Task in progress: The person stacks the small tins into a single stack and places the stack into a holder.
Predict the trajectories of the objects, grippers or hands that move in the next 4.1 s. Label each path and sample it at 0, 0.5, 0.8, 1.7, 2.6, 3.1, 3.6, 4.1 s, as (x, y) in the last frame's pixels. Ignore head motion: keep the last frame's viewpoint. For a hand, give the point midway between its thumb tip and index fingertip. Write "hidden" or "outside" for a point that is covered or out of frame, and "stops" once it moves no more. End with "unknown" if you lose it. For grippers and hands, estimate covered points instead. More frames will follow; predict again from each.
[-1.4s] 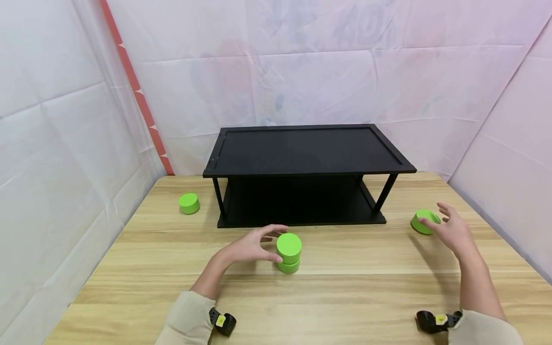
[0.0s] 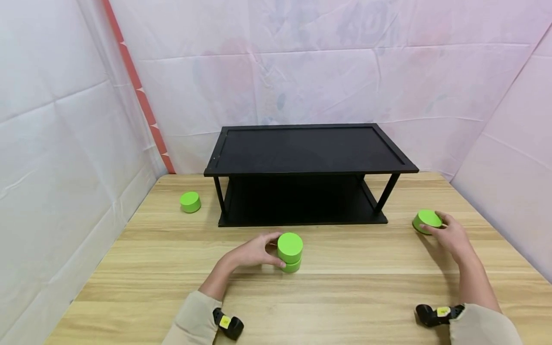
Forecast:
small round green tin: (426, 221) (427, 221) (427, 222) (427, 222) (434, 217) (435, 213) (430, 213) (417, 215)

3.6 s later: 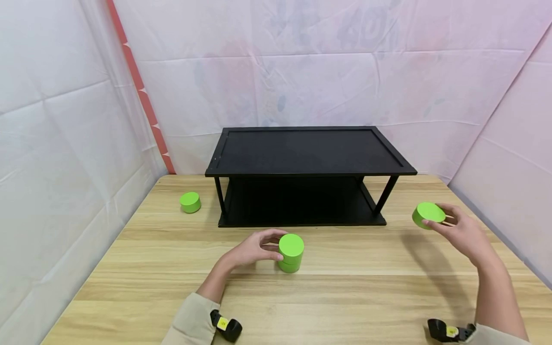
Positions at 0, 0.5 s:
small round green tin: (428, 215) (415, 216)
right hand: (440, 215) (427, 215)

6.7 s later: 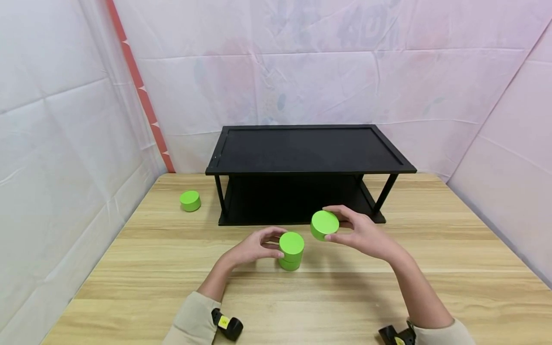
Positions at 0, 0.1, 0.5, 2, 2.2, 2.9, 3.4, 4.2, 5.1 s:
small round green tin: (324, 225) (323, 225) (318, 227) (301, 233) (300, 234) (295, 235) stops
right hand: (330, 227) (328, 227) (323, 228) (305, 235) (304, 235) (300, 237) stops

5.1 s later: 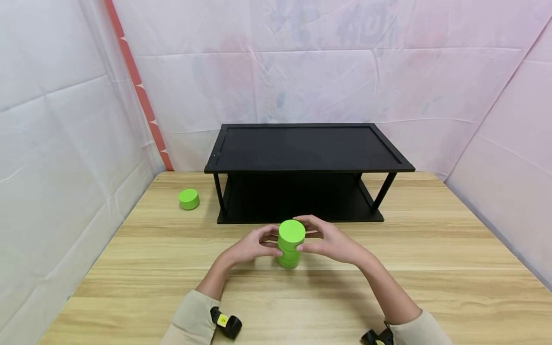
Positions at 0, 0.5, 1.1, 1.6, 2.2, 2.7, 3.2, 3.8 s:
left hand: (289, 243) (289, 244) (288, 243) (289, 243) (288, 242) (276, 234) (249, 218) (219, 206)

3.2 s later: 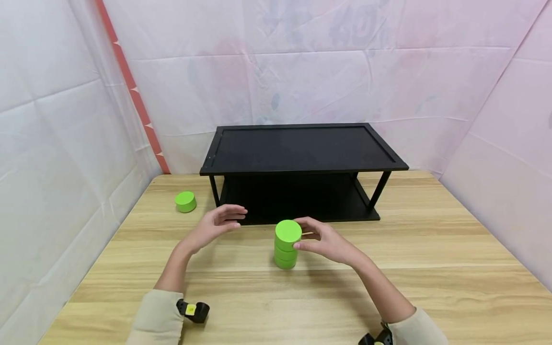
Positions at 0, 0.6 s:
left hand: (245, 219) (215, 207)

